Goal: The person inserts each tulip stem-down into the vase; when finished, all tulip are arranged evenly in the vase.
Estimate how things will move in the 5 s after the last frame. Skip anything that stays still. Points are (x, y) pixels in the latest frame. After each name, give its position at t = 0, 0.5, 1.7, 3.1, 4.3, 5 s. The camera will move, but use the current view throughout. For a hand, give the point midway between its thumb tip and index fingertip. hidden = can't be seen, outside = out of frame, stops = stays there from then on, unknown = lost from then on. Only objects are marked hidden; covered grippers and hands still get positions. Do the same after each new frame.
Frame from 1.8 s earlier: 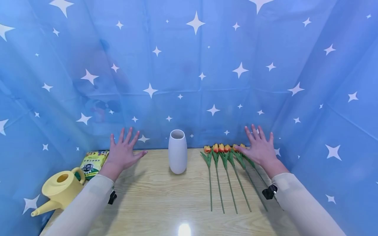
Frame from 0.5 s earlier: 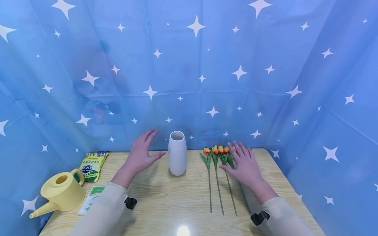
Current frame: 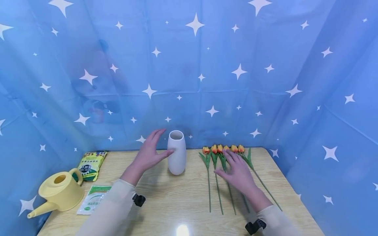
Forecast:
yellow-orange tulip: (208, 167) (208, 167) (208, 167) (208, 163) (227, 134) (243, 120)
right hand: (224, 161) (219, 168) (212, 172) (213, 170) (222, 140) (235, 123)

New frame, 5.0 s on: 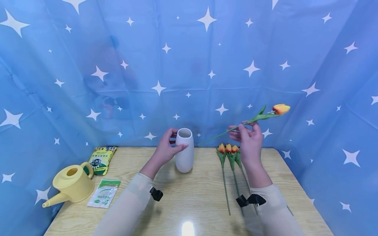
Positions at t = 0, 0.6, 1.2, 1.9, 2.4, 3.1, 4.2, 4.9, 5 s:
yellow-orange tulip: (255, 119) (244, 111) (215, 109) (196, 113) (190, 115) (184, 121) (183, 133) stops
right hand: (246, 123) (235, 113) (211, 114) (196, 120) (192, 121) (189, 125) (206, 135) (225, 171) (226, 172)

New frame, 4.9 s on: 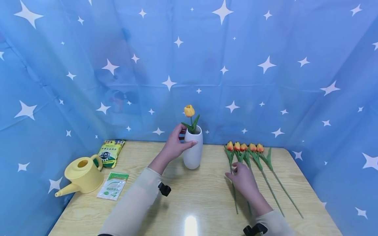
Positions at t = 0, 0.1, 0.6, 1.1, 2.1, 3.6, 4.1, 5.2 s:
yellow-orange tulip: (230, 161) (230, 161) (236, 162) (236, 159) (250, 140) (261, 106) (263, 98) (240, 98)
right hand: (234, 169) (235, 171) (238, 173) (236, 170) (241, 151) (245, 118) (246, 111) (230, 107)

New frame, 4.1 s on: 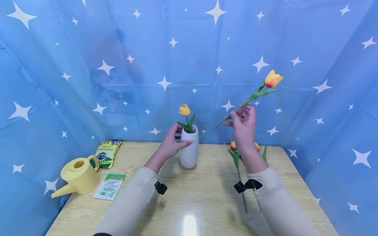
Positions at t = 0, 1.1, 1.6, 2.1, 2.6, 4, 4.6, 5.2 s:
yellow-orange tulip: (253, 97) (232, 97) (210, 103) (203, 113) (194, 125) (193, 128) stops
right hand: (240, 110) (224, 106) (208, 113) (200, 121) (198, 125) (243, 167) (243, 171) (243, 172)

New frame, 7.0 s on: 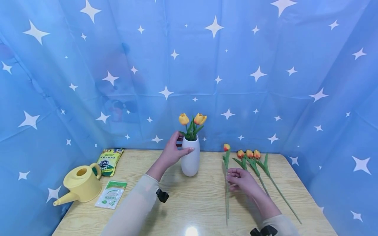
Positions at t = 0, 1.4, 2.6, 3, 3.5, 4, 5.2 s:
yellow-orange tulip: (227, 165) (250, 152) (260, 133) (257, 126) (242, 119) (221, 120) (206, 124)
right hand: (232, 175) (237, 156) (249, 135) (245, 128) (231, 125) (213, 128) (203, 133)

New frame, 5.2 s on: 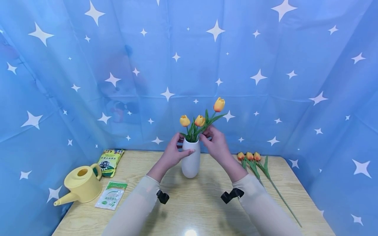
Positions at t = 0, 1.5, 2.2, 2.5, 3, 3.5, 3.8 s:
yellow-orange tulip: (207, 125) (199, 132) (198, 135) stops
right hand: (204, 134) (203, 133) (201, 136) (203, 138) (214, 146) (233, 159) (242, 167)

